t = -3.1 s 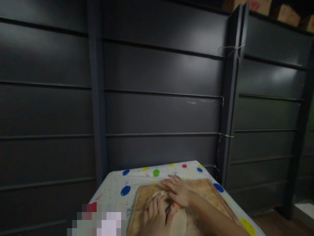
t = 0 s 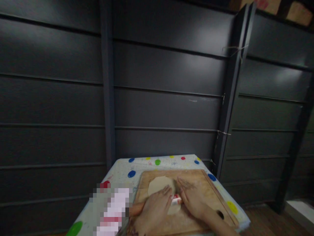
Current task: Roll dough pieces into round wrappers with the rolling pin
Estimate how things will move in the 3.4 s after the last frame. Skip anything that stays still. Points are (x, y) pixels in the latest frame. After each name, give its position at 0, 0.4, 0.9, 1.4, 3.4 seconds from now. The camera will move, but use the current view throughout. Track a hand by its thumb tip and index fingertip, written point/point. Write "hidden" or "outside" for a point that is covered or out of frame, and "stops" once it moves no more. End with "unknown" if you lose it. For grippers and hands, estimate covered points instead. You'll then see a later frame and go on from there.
wooden rolling pin with red and white label: (166, 202) (166, 205) (166, 206) (166, 207) (161, 189)
flat round piece of dough: (163, 193) (164, 193) (163, 194) (163, 194) (166, 199)
left hand: (168, 202)/(176, 194) (167, 208)/(174, 196) (168, 207)/(174, 194) (172, 206)/(176, 195) (167, 173)/(167, 165)
right hand: (181, 194)/(177, 185) (181, 195)/(177, 187) (181, 196)/(177, 186) (181, 200)/(176, 189) (174, 168)/(177, 161)

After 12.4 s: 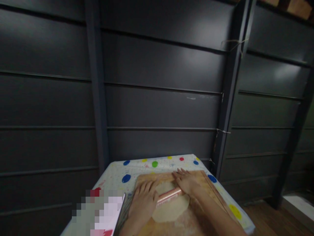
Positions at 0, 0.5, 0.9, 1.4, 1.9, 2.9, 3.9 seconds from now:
wooden rolling pin with red and white label: (165, 198) (168, 205) (164, 194) (160, 189) (159, 191) (162, 194) (166, 203)
left hand: (152, 196)/(157, 193) (160, 205)/(161, 192) (152, 184)/(151, 173) (148, 174)/(147, 167) (150, 175)/(155, 174) (154, 182)/(156, 182) (155, 197)/(157, 186)
right hand: (178, 180)/(173, 176) (184, 188)/(179, 180) unknown

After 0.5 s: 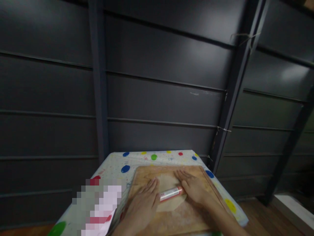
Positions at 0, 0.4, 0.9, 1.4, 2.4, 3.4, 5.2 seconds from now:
wooden rolling pin with red and white label: (166, 195) (163, 185) (158, 181) (158, 182) (161, 185) (164, 193) (164, 189)
left hand: (158, 195)/(160, 183) (151, 176)/(150, 165) (147, 165)/(146, 159) (150, 167)/(154, 166) (154, 174)/(156, 173) (154, 188)/(156, 177) (157, 182)/(159, 173)

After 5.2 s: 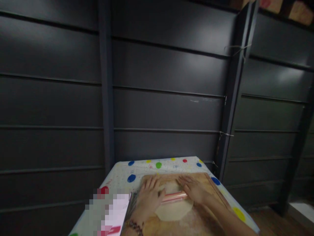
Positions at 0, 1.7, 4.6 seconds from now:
wooden rolling pin with red and white label: (171, 198) (168, 206) (170, 190)
right hand: (185, 188)/(178, 182) (176, 196)/(171, 191) (180, 178)/(177, 176)

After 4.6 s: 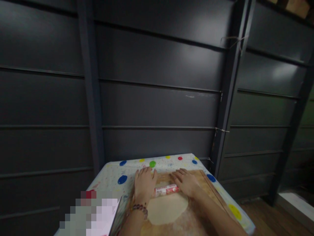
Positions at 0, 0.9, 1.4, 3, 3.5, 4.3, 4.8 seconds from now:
wooden rolling pin with red and white label: (163, 191) (163, 185) (162, 184) (162, 186) (163, 188) (165, 192) (167, 192)
right hand: (174, 177)/(172, 175) (173, 171)/(172, 172) (171, 166)/(171, 167) (172, 176)/(168, 176) (173, 177)/(170, 178) (169, 175)/(169, 165) (168, 184)/(164, 181)

